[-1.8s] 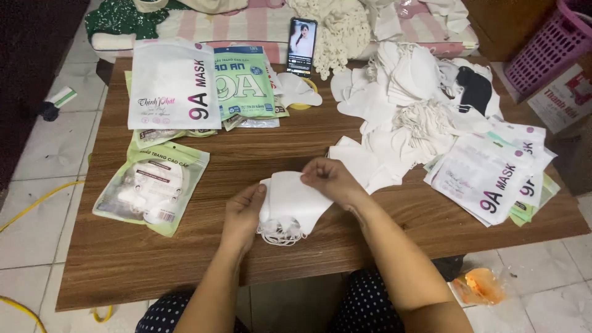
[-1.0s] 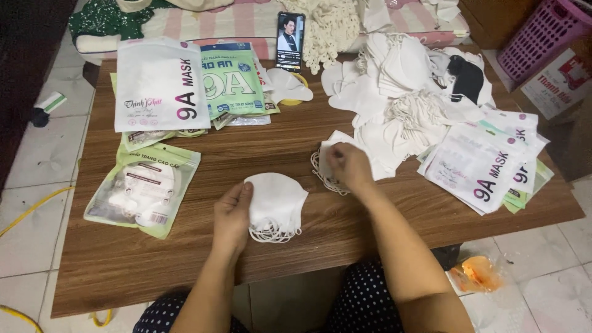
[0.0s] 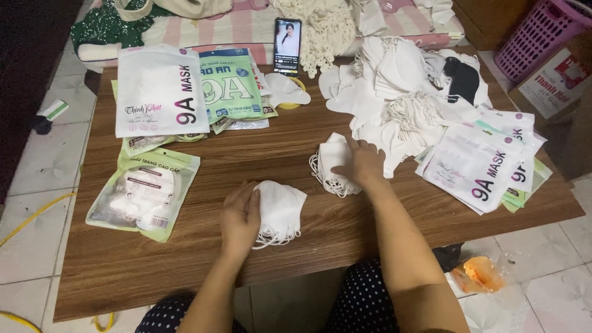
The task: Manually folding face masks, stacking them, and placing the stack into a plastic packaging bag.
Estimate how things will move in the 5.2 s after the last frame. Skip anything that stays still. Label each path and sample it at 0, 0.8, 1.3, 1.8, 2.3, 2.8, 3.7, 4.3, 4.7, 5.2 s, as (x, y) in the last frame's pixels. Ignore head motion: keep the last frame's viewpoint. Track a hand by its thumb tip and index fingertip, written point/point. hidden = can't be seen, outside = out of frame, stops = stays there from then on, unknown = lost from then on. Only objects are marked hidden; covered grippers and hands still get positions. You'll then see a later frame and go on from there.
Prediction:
stack of white face masks: (276, 212) (271, 212) (275, 211) (269, 204) (241, 190) (246, 192) (261, 202) stops
bunch of folded white masks: hidden hidden hidden hidden (280, 215) (325, 176) (335, 167) (337, 170) (332, 168) (337, 165)
white face mask: (334, 162) (302, 183) (282, 199) (268, 195) hidden hidden hidden hidden hidden hidden
left hand: (257, 193)/(259, 187) (246, 191)/(253, 188) (247, 189)/(256, 187) (237, 188)/(246, 185) (206, 184)/(211, 178) (211, 184)/(216, 179) (236, 188)/(241, 185) (237, 187)/(242, 183) (240, 189)/(245, 185) (242, 190)/(247, 186)
right hand: (334, 172)/(347, 140) (315, 172)/(315, 163) (288, 187)/(292, 182) (284, 178)/(285, 181) (279, 212)/(286, 187) (334, 177)/(337, 155) (345, 152)/(346, 147) (345, 170)/(350, 155) (339, 155)/(342, 147) (343, 165)/(348, 149)

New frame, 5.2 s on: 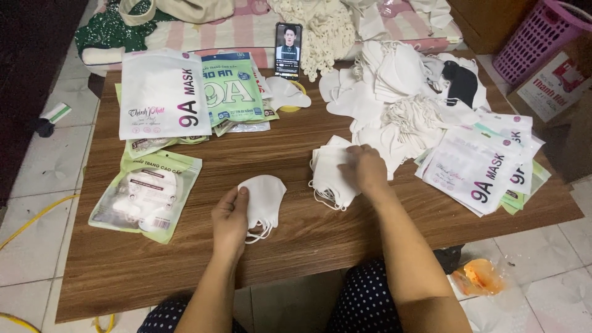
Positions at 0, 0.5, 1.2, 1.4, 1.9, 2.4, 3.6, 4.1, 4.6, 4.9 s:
stack of white face masks: (262, 203) (262, 203) (260, 204) (264, 208) (277, 217) (280, 222) (282, 224) (279, 216) (276, 211) (276, 211)
white face mask: (333, 176) (332, 175) (302, 196) (296, 204) (288, 214) (287, 220) (286, 223) (282, 213) (279, 208) (279, 209)
left hand: (242, 192)/(247, 188) (240, 191)/(246, 188) (243, 191)/(249, 188) (249, 193)/(254, 190) (255, 195)/(263, 193) (262, 199)/(270, 197) (274, 204)/(276, 200) (268, 201)/(259, 177) (266, 206)/(273, 194) (265, 206)/(273, 195)
right hand: (343, 168)/(347, 152) (342, 173)/(342, 159) (312, 178)/(312, 172) (299, 188)/(299, 183) (288, 196)/(289, 192) (276, 208)/(274, 190) (280, 202)/(281, 198) (280, 209)/(283, 195) (316, 172)/(321, 163) (328, 180)/(337, 154)

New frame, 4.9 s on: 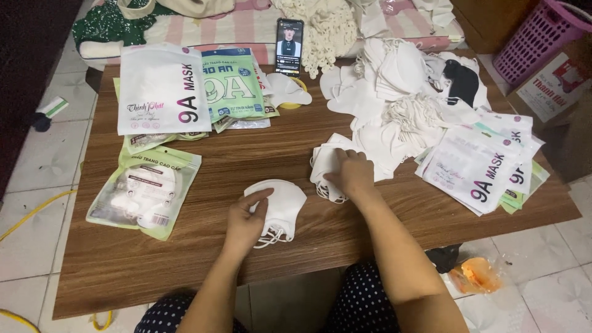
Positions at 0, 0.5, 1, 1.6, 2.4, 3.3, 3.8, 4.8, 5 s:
white face mask: (327, 166) (323, 171) (292, 212) (275, 206) (278, 207) (277, 208) (275, 207) hidden hidden
white face mask: hidden hidden hidden hidden hidden (332, 163) (333, 160) (282, 208) (278, 207)
left hand: (266, 203)/(274, 193) (261, 204)/(269, 191) (272, 197)/(272, 197) (261, 200)/(264, 196) stops
right hand: (328, 178)/(337, 152) (332, 166)/(329, 157) (291, 198)/(290, 191) (337, 174)/(343, 155) (337, 175)/(345, 151) (345, 154)/(345, 148) (352, 149)/(349, 144) (297, 182)/(296, 177) (332, 164)/(338, 150)

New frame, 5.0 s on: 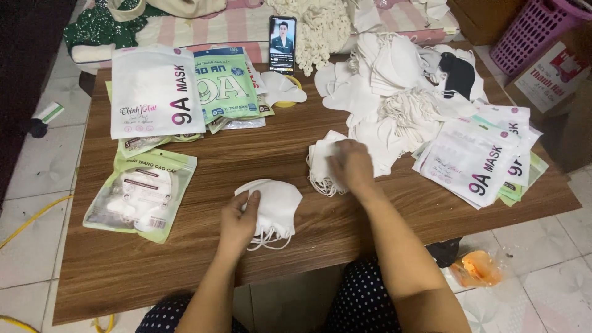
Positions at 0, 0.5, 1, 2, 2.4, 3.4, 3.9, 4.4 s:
white face mask: hidden (329, 160) (329, 161) (284, 201) stops
left hand: (258, 197)/(263, 195) (254, 195)/(261, 195) (254, 195)/(261, 193) (247, 191)/(259, 194) (247, 190)/(258, 194) (267, 201)/(258, 179) (263, 205)/(269, 194) (263, 203)/(269, 192)
right hand: (330, 160)/(336, 146) (334, 164)/(346, 141) (338, 159)/(342, 143) (289, 183)/(290, 175) (288, 182)/(287, 178) (294, 175)/(295, 168) (337, 165)/(345, 144) (339, 162)/(340, 149)

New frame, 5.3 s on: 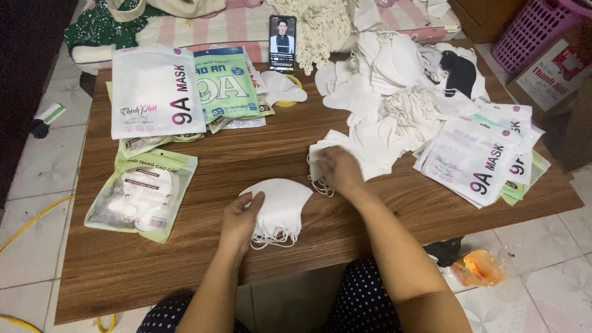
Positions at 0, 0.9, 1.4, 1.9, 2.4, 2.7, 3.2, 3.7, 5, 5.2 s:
white face mask: hidden hidden (326, 163) (328, 164) (327, 163) (315, 165) (287, 200) (278, 203) hidden hidden
left hand: (259, 196)/(262, 197) (251, 195)/(251, 186) (247, 192)/(254, 188) (248, 190)/(257, 190) (249, 191)/(256, 190) (247, 191)/(253, 189) (251, 192)/(259, 190) stops
right hand: (319, 164)/(319, 155) (335, 169)/(343, 151) (333, 168)/(337, 153) (333, 172)/(337, 155) (340, 160)/(340, 151) (329, 154)/(329, 147) (291, 187)/(294, 182) (288, 186)/(289, 181) (292, 185)/(294, 180) (288, 189)/(290, 183)

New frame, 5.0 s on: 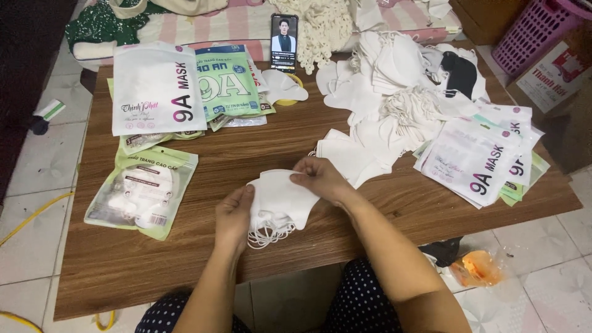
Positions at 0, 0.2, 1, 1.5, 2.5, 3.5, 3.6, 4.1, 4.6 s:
white face mask: hidden hidden (333, 160) (332, 160) (281, 203) (279, 199) (278, 199) hidden hidden
white face mask: hidden hidden hidden hidden hidden (331, 159) (330, 157) (294, 192) (281, 202)
right hand: (292, 182)/(294, 177) (287, 185)/(290, 180) (338, 165)/(348, 141) (342, 151)/(344, 146) (279, 188)/(282, 184) (343, 153)/(344, 146) (341, 150)/(343, 145) (296, 178)/(297, 173) (283, 190)/(284, 184)

